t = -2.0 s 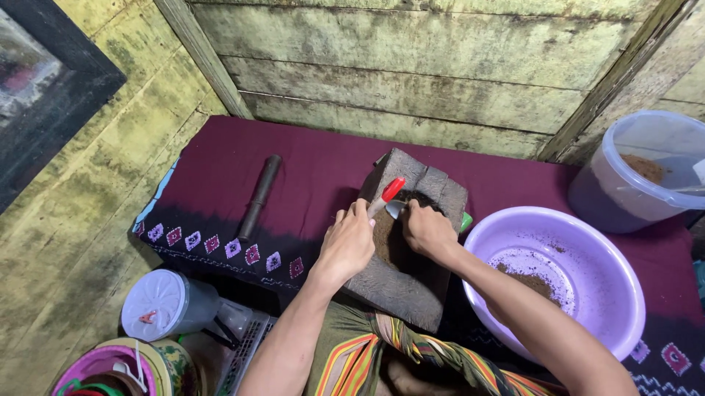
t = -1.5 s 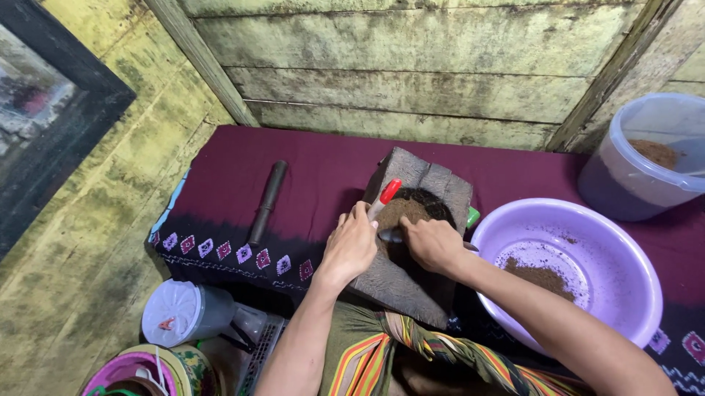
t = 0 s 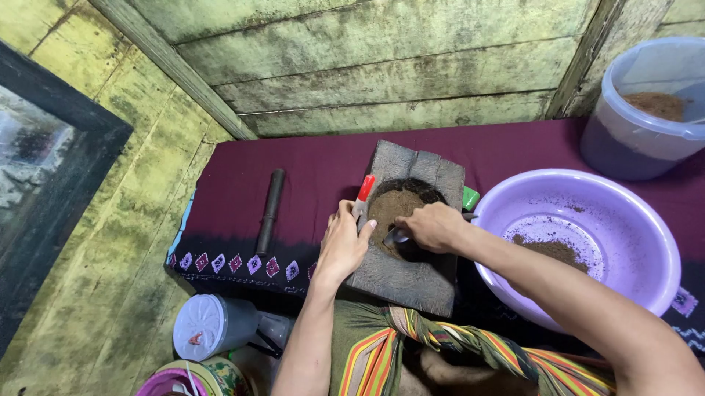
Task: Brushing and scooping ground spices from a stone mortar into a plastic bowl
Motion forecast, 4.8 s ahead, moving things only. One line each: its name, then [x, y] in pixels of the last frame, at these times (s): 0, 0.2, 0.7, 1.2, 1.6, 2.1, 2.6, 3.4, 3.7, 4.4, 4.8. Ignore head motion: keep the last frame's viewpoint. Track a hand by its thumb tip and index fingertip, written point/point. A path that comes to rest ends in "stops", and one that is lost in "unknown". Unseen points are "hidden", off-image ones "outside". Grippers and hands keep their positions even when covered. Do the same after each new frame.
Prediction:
paintbrush with red-tipped handle: [359, 206] [359, 207] [361, 207] [358, 210] [337, 207] [432, 270] [429, 264] [387, 201] [419, 216] [410, 227] [365, 210]
metal spoon: [401, 234] [396, 203] [408, 232] [401, 239] [409, 206] [409, 203] [410, 205] hidden hidden [435, 237] [403, 202]
left hand: [371, 224]/[359, 216] [371, 223]/[360, 216] [368, 223]/[360, 216] [366, 226]/[360, 221] [358, 217]/[362, 221] [412, 272]/[424, 252] [424, 269]/[442, 257] [414, 205]/[411, 201] [431, 231]/[412, 254] [414, 249]/[421, 231] [384, 214]/[381, 214]
right hand: [409, 227]/[408, 228] [403, 206]/[408, 205] [424, 224]/[430, 231] [410, 231]/[409, 231] [416, 209]/[417, 201] [414, 200]/[429, 202] [418, 205]/[425, 207] [423, 214]/[420, 205] [428, 212]/[425, 200] [437, 230]/[439, 236] [426, 211]/[423, 197]

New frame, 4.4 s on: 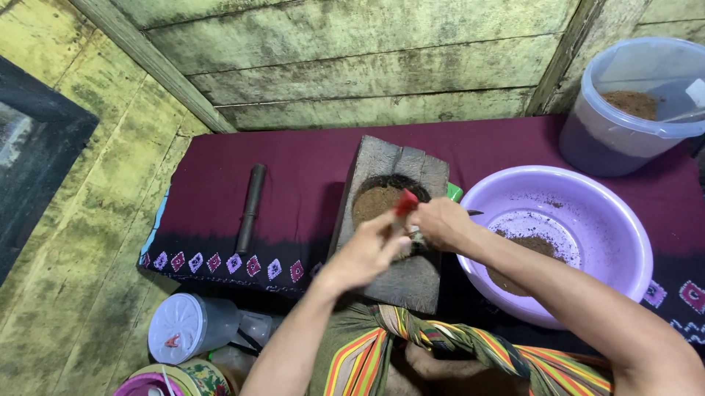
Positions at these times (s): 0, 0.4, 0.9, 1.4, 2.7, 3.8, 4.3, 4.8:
paintbrush with red-tipped handle: [400, 220] [353, 203] [314, 194] [347, 191] stops
metal spoon: [423, 230] [391, 195] [470, 214] hidden [372, 209] [379, 230] [374, 203] [375, 221]
left hand: [404, 242]/[411, 223] [373, 206]/[369, 207] [328, 191]/[329, 193] [346, 206]/[344, 198] stops
right hand: [425, 223]/[427, 229] [413, 203]/[411, 189] [419, 197]/[420, 196] [425, 209]/[423, 203] [382, 215]/[380, 209] [389, 226]/[387, 223] [386, 207]/[388, 203] [394, 213]/[386, 210]

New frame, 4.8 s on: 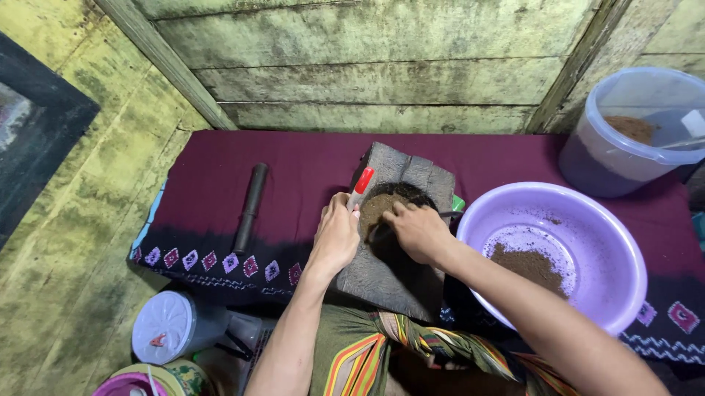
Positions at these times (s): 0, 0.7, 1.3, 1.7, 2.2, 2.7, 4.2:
paintbrush with red-tipped handle: [356, 199] [364, 208] stops
metal spoon: [381, 229] [406, 209] [404, 237] [397, 209] [400, 212] [438, 224] [390, 220]
left hand: [355, 212]/[355, 208] [356, 222]/[359, 210] [362, 227]/[358, 213] stops
right hand: [400, 222]/[392, 218] [419, 212]/[413, 205] [416, 238]/[409, 238] [411, 220]/[406, 205] [411, 211]/[409, 208] [391, 224]/[388, 225] [406, 222]/[401, 219]

